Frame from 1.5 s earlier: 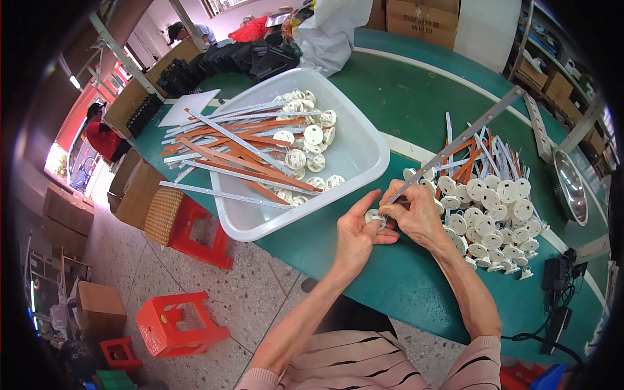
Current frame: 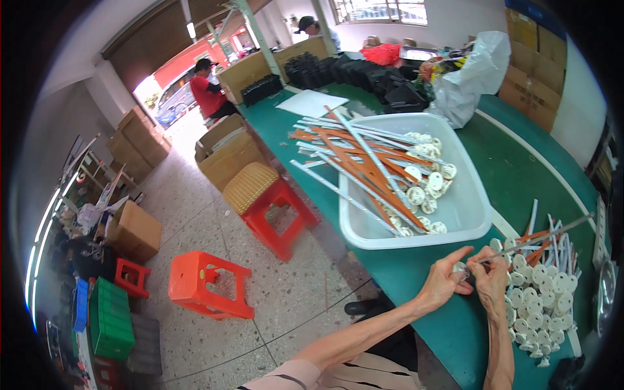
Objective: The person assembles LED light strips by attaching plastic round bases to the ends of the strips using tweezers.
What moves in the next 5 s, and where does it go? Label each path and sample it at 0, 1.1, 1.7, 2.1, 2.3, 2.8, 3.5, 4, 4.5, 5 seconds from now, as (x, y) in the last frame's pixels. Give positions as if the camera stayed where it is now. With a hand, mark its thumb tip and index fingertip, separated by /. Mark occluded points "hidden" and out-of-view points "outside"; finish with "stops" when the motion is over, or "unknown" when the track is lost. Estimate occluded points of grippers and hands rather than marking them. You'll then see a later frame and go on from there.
LED strip with round white base: (527, 244) (591, 278) (568, 301) hidden hidden hidden hidden hidden hidden hidden
LED strip with round white base: hidden hidden hidden hidden hidden (388, 192) (399, 178) (510, 173) (537, 209) (533, 212)
left hand: (462, 273)/(468, 248) (464, 267)/(463, 244) (464, 271)/(467, 251) (466, 273)/(469, 254) (468, 280)/(473, 260) (467, 292)/(473, 284) (470, 291)/(478, 275) (470, 275)/(469, 240) (466, 269)/(471, 251) (462, 259)/(471, 256)
right hand: (469, 263)/(471, 265) (579, 294)/(578, 290) (578, 292)/(570, 298) (582, 291)/(583, 297) (584, 262)/(586, 254) (423, 227)/(426, 222) (441, 217)/(444, 210) (483, 246)/(485, 240) (478, 258)/(479, 256) (477, 256)/(476, 254)

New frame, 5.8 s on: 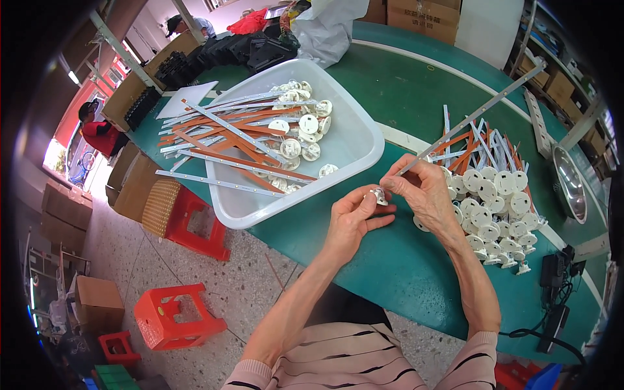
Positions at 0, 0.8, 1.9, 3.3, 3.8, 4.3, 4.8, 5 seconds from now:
LED strip with round white base: (463, 124) (442, 122) (438, 121) (449, 135) (451, 156) (454, 142) (442, 131) (469, 114)
left hand: (374, 194)/(383, 186) (370, 197)/(380, 185) (375, 202)/(385, 189) (368, 205)/(372, 187) (373, 199)/(372, 184) (370, 201)/(371, 187) (372, 205)/(363, 177) (368, 198)/(351, 168)
right hand: (387, 178)/(389, 181) (378, 185)/(384, 189) (377, 192)/(383, 197) (374, 199)/(379, 201) (378, 197)/(386, 196) (379, 196)/(384, 199) (384, 194)/(386, 194) (425, 178)/(434, 154)

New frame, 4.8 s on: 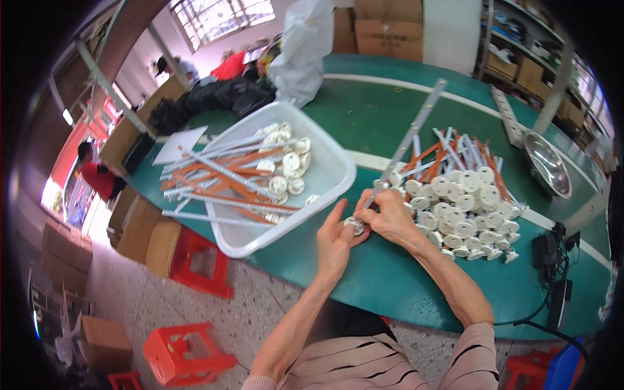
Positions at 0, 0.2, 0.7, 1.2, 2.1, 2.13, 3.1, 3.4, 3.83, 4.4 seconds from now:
LED strip with round white base: (405, 146) (422, 125) (516, 147) hidden hidden hidden hidden hidden hidden hidden
LED strip with round white base: hidden hidden hidden hidden (237, 183) (239, 178) (392, 116) (401, 124) (410, 118) (401, 132)
left hand: (352, 224)/(341, 201) (346, 218)/(329, 194) (356, 224)/(345, 199) (370, 228)/(358, 200) (383, 237)/(375, 218) (382, 237)/(376, 220) (359, 224)/(353, 198) (353, 222)/(351, 199) (351, 226)/(349, 204) (340, 214)/(354, 206)
right hand: (360, 213)/(362, 213) (391, 191)/(397, 169) (506, 169)/(506, 162) (501, 150)/(500, 144) (289, 196)/(287, 193) (290, 196)/(288, 192) (358, 184)/(356, 181) (360, 190)/(361, 183) (359, 189)/(368, 183) (359, 180)/(365, 179)

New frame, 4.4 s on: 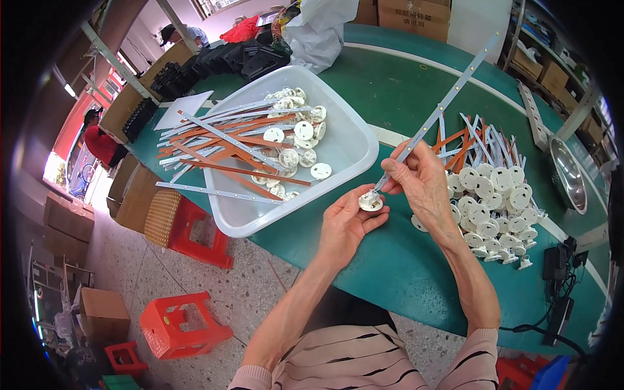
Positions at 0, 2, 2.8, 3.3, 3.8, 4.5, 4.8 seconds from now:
LED strip with round white base: (437, 114) (421, 127) (431, 115) (427, 115) (433, 114) (454, 152) (453, 151)
left hand: (359, 196)/(374, 188) (361, 200)/(369, 188) (368, 205)/(369, 185) stops
right hand: (386, 161)/(392, 160) (381, 167)/(382, 168) (376, 181)/(377, 177) (375, 183)/(378, 180) (375, 183)/(377, 182) (371, 187)/(377, 189) (372, 189)/(378, 190)

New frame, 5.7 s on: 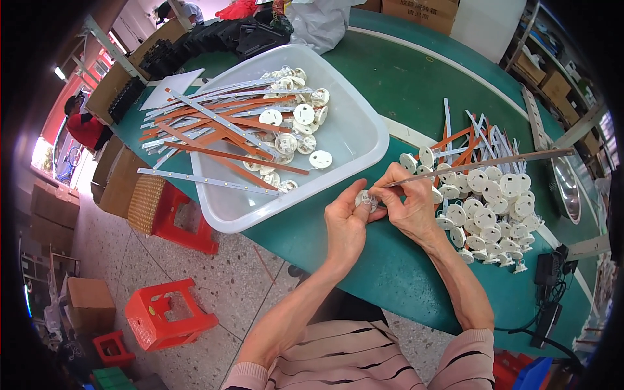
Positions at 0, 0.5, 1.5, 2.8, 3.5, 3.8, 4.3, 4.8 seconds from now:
LED strip with round white base: (470, 166) (461, 148) (444, 120) (450, 124) (437, 124) (487, 95) (525, 174) hidden
left hand: (367, 199)/(363, 180) (366, 198)/(363, 180) (366, 200)/(364, 178) (366, 203)/(365, 179) (369, 202)/(365, 176) (357, 192)/(343, 166) (369, 196)/(365, 180) (385, 201)/(386, 185)
right hand: (378, 188)/(378, 191) (375, 187)/(385, 190) (379, 183)/(384, 182) (374, 188)/(382, 189) (376, 187)/(381, 189) (449, 156)/(454, 134) (525, 177)/(526, 179) (488, 125)/(479, 123)

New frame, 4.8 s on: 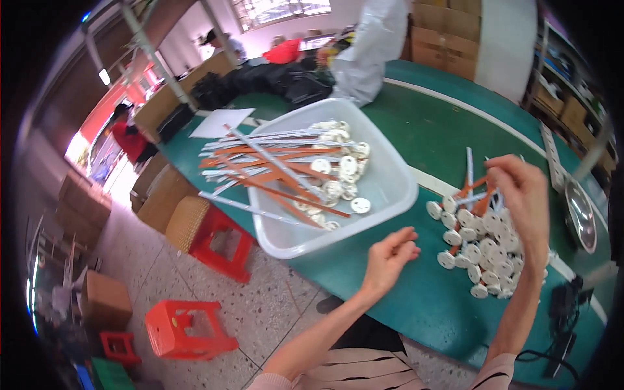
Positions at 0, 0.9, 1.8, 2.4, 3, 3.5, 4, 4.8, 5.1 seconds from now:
LED strip with round white base: hidden (284, 153) (464, 155) (474, 171) (472, 170) (447, 170) (448, 167) (467, 184) (466, 173)
left hand: (409, 243)/(411, 229) (412, 252)/(415, 238) (403, 248)/(395, 218) (395, 237)/(401, 222) (390, 237)/(397, 235) (397, 242)/(403, 229) (408, 250)/(405, 231) (398, 250)/(398, 236) (400, 252)/(398, 238)
right hand: (493, 172)/(487, 170) (348, 155)/(341, 147) (415, 220)/(415, 213) (406, 218)/(411, 216) (400, 223)/(405, 221) (403, 227)/(405, 227) (403, 231)/(406, 232) (398, 241)/(404, 238) (398, 242)/(406, 242)

